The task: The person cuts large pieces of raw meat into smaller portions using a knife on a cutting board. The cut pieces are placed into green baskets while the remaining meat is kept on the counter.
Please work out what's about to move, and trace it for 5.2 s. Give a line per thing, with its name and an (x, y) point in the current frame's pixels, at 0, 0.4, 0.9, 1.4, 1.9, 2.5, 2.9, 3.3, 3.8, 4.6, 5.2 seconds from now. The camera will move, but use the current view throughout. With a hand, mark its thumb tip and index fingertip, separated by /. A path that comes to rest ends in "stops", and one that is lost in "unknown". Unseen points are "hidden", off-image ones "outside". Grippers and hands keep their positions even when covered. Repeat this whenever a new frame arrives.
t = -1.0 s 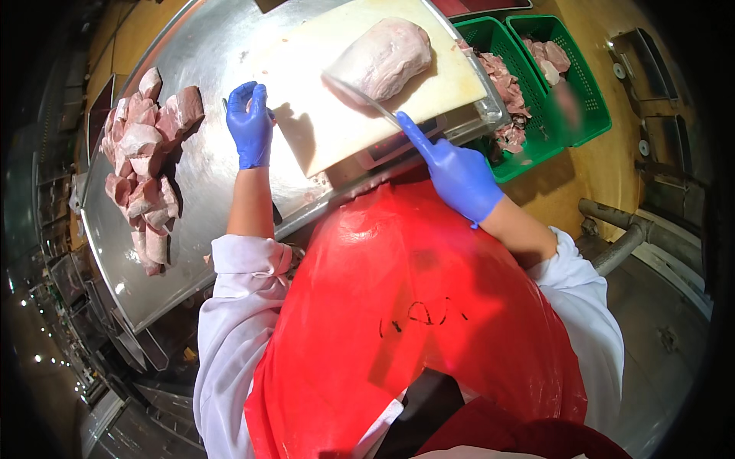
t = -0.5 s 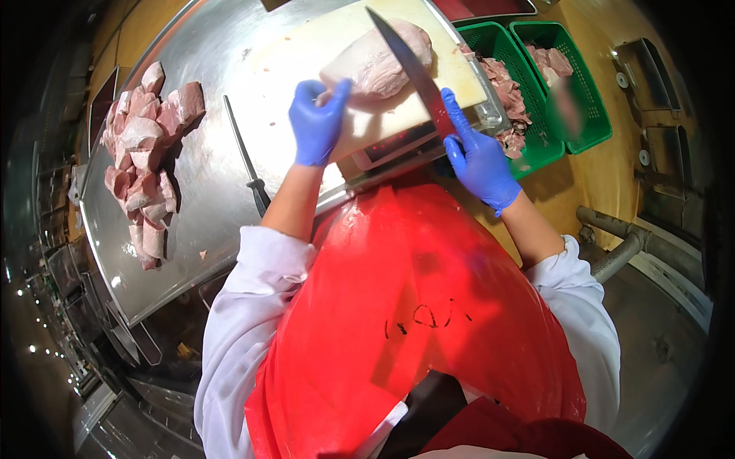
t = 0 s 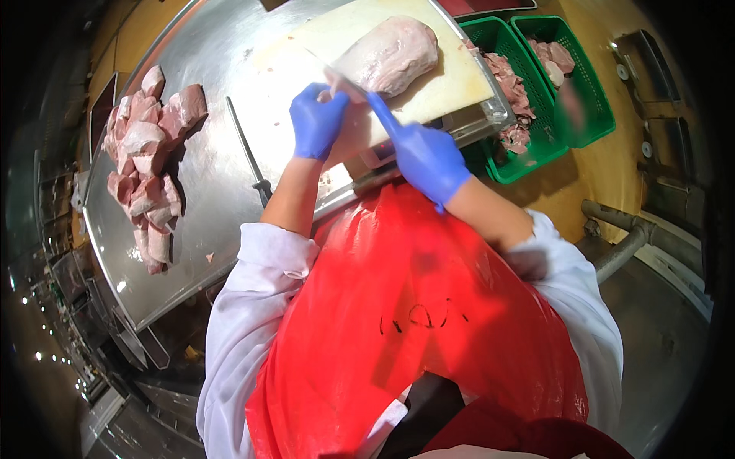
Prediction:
large kitchen knife: (367, 98) (414, 117) (368, 68) (425, 124) (502, 148) (526, 107) (475, 85) (414, 82) (457, 47) (383, 97) (375, 66)
slice of raw meat: (342, 86) (356, 92) (360, 91) (359, 91) (232, 139) (229, 234) hidden hidden hidden hidden hidden
slice of raw meat: hidden hidden hidden hidden hidden hidden hidden hidden hidden (374, 92) (370, 107)
left hand: (337, 94)/(333, 97) (335, 73)/(328, 73) (348, 82)/(345, 76) (337, 81)/(334, 74) (213, 128)/(229, 113) (202, 236)/(207, 220) (225, 249)/(203, 259) (259, 202)/(229, 202) (384, 84)/(373, 97) (375, 103)/(373, 110) (335, 117)/(322, 119)
right hand: (406, 143)/(381, 93) (445, 181)/(433, 123) (364, 73)/(376, 43) (488, 181)/(437, 126) (521, 193)/(520, 154) (522, 140)/(536, 101) (488, 120)/(493, 78) (464, 87)/(424, 76) (491, 84)/(473, 42) (429, 95)/(378, 81) (411, 103)/(387, 63)

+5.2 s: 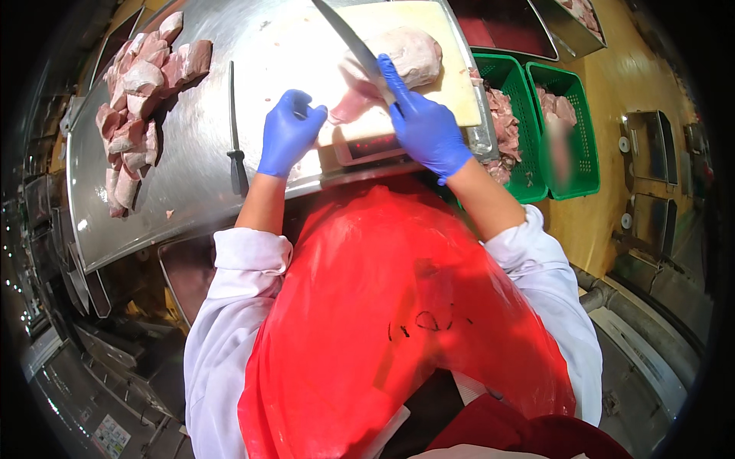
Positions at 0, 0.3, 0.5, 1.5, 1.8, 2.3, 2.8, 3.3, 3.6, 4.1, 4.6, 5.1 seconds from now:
large kitchen knife: (371, 67) (406, 143) (440, 163) (391, 120) (383, 55) (385, 115) (469, 161) (514, 155) (522, 150) (533, 187) (498, 127) (452, 73)
slice of raw meat: (354, 101) (354, 101) (354, 101) (339, 97) (351, 94) (346, 100) (336, 98) hidden hidden hidden hidden hidden
left hand: (319, 106)/(308, 104) (313, 83)/(300, 86) (368, 84)/(344, 82) (352, 73)/(339, 64) (360, 80)/(355, 79) (353, 80)/(349, 84) (364, 104)/(342, 63) (201, 221)/(189, 216) (273, 105)/(247, 78) (412, 77)/(396, 23) (325, 50)/(319, 29) (321, 83)/(314, 69)
right hand: (395, 110)/(383, 66) (442, 196)/(425, 151) (457, 207)/(458, 163) (395, 168)/(410, 103) (374, 62)/(395, 37) (429, 173)/(398, 110) (509, 200)/(486, 157) (510, 191)/(528, 154) (515, 187)/(535, 151) (517, 212)/(543, 188) (480, 157)/(494, 132) (447, 103)/(456, 68)

